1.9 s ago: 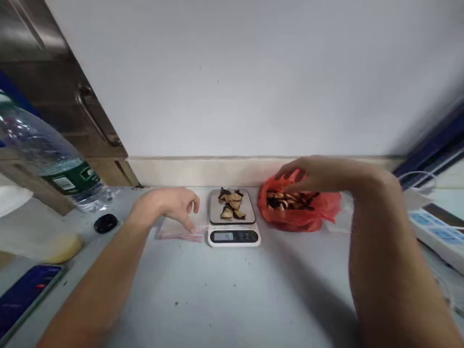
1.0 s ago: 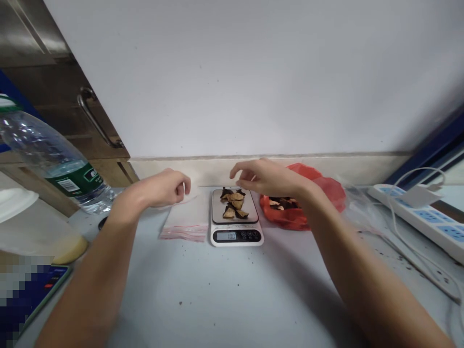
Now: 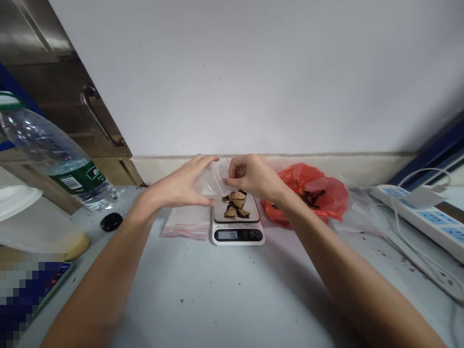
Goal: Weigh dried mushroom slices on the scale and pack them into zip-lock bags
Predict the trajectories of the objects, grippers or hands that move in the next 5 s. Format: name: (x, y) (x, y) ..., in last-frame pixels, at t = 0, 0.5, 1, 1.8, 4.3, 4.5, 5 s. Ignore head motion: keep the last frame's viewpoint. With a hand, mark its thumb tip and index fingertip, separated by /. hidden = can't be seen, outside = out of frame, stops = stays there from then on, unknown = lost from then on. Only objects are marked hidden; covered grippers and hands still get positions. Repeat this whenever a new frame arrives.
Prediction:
clear zip-lock bag: (213, 184) (201, 195) (205, 200) (206, 197) (197, 203) (195, 199) (199, 200)
portion of dried mushroom slices: (236, 205) (233, 201) (232, 199) (233, 193) hidden (235, 195) (233, 196)
left hand: (221, 204)/(222, 160) (205, 209)/(206, 185) (207, 216)/(213, 195) (216, 214)/(216, 192) (198, 218)/(203, 203) (198, 212)/(202, 190) (201, 212)/(208, 195)
right hand: (224, 182)/(234, 183) (228, 207)/(235, 198) (241, 211)/(241, 211) (236, 196)/(226, 198) (216, 190)/(211, 191) (234, 179)/(229, 174) (237, 200)/(233, 202)

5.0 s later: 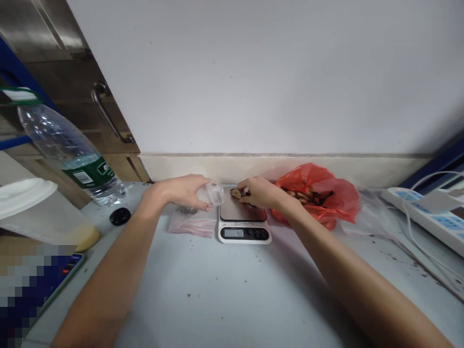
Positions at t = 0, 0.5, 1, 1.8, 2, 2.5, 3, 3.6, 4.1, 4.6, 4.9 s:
clear zip-lock bag: (205, 197) (208, 200) (223, 186) (249, 178) (248, 173) (245, 166) (251, 179) (254, 190) (252, 185) (259, 177) (289, 180)
portion of dried mushroom slices: (239, 194) (235, 193) (220, 198) (253, 193) (254, 190) (244, 179) (248, 197) (250, 204) (247, 201) (252, 194) (264, 198)
left hand: (207, 210)/(214, 192) (222, 214)/(229, 192) (227, 200)/(236, 169) (238, 178)/(231, 163) (239, 176)/(231, 161) (235, 163)/(220, 150) (245, 166)/(237, 165) (246, 168)/(245, 177) (235, 162)/(230, 171) (234, 157)/(232, 167) (297, 146)/(292, 150)
right hand: (243, 199)/(239, 201) (243, 198)/(234, 204) (231, 164)/(230, 166) (260, 156)/(278, 156) (265, 145)/(279, 144) (266, 167)/(262, 151) (262, 164)/(267, 166) (242, 168)/(247, 177) (265, 165)/(270, 171) (280, 159)/(289, 165) (288, 187)/(282, 180)

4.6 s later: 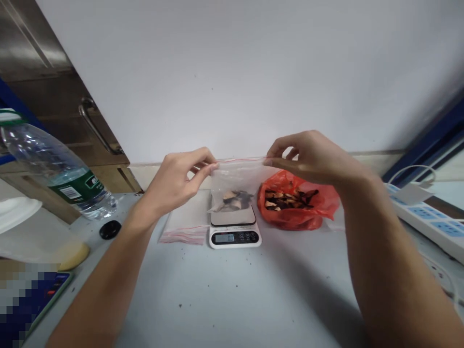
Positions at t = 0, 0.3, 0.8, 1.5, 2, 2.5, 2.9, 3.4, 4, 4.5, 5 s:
clear zip-lock bag: (237, 185) (266, 186) (369, 199) (348, 196) stops
clear zip-lock bag: hidden hidden hidden hidden hidden hidden hidden hidden (185, 224) (184, 224) (211, 194)
portion of dried mushroom slices: hidden hidden hidden hidden (287, 192) (318, 178) (311, 177) (230, 191) (235, 208) stops
left hand: (216, 166)/(215, 175) (270, 154)/(268, 157) (307, 206)/(302, 204) (297, 228)/(294, 241) (290, 225)/(291, 238) (284, 219)/(288, 217) (249, 203)/(254, 202) (206, 205)/(209, 198) (208, 216)/(210, 205) (189, 226)/(192, 225) (201, 191)/(204, 183)
right hand: (260, 165)/(270, 170) (267, 192)/(262, 185) (372, 197)/(349, 182) (277, 208)/(282, 201) (289, 202)/(284, 200) (304, 190)/(293, 187) (302, 187)/(291, 186) (238, 193)/(225, 196) (247, 214)/(228, 196) (248, 192)/(240, 185) (235, 182)/(225, 183)

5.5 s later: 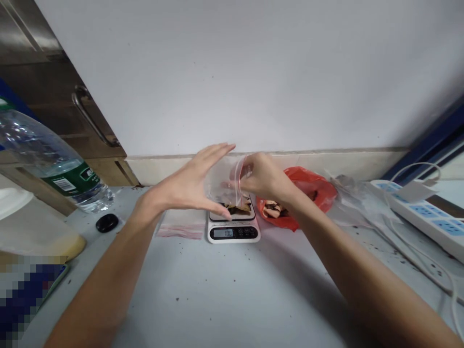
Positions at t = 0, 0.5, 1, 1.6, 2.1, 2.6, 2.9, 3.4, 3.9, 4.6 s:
clear zip-lock bag: (224, 182) (208, 186) (207, 202) (213, 196) (213, 198) (212, 200) (205, 193) (207, 199) (202, 192) (205, 197)
portion of dried mushroom slices: (236, 206) (236, 206) (235, 197) (235, 200) (235, 200) (239, 200) (237, 204) (236, 191) (193, 208) (195, 210)
left hand: (236, 212)/(238, 151) (217, 204)/(215, 172) (214, 222)/(214, 193) (230, 213)/(219, 191) unknown
right hand: (223, 184)/(234, 187) (234, 191)/(231, 184) (246, 204)/(235, 199) (227, 193)/(224, 179) (261, 203)/(249, 199) (248, 187)/(244, 187) (231, 196)/(223, 184) (234, 199)/(231, 195) (225, 172)/(224, 172) (225, 179)/(219, 168)

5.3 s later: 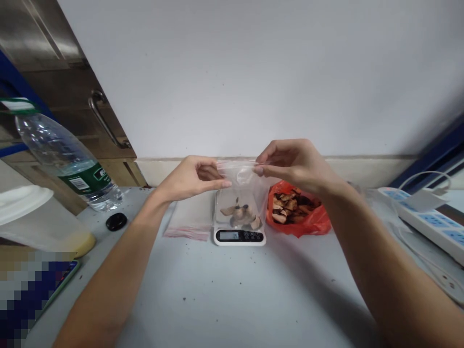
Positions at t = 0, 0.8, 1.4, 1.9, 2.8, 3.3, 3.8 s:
clear zip-lock bag: (240, 193) (238, 193) (239, 196) (248, 187) (350, 193) (352, 188) (352, 188)
portion of dried mushroom slices: (240, 214) (236, 208) (238, 212) (244, 202) (351, 182) (355, 183) (355, 183)
left hand: (235, 187)/(224, 180) (236, 169)/(232, 176) (229, 171)/(225, 181) (227, 164)/(223, 173) (289, 187)/(304, 191) (272, 185)/(282, 189) (253, 191)/(264, 195)
right hand: (249, 170)/(260, 170) (252, 174)/(254, 170) (250, 174)/(255, 181) (276, 166)/(282, 171) (349, 213)/(337, 192) (284, 214)/(278, 201) (276, 206)/(268, 203)

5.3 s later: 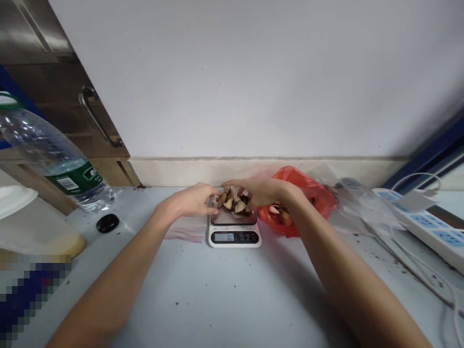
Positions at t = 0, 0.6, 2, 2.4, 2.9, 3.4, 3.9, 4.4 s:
clear zip-lock bag: (185, 223) (185, 223) (185, 223) (183, 224) (183, 222) (189, 206) (192, 201) (194, 200)
pale dried mushroom slices: (240, 206) (240, 206) (240, 206) (240, 206) (244, 205) (264, 183) (288, 198) hidden
right hand: (251, 206)/(220, 191) (255, 197)/(238, 192) (297, 195)/(296, 197) (276, 190)/(266, 189) (251, 205)/(236, 201) (264, 185)/(255, 179) (292, 198)/(291, 197) (276, 187)/(275, 187)

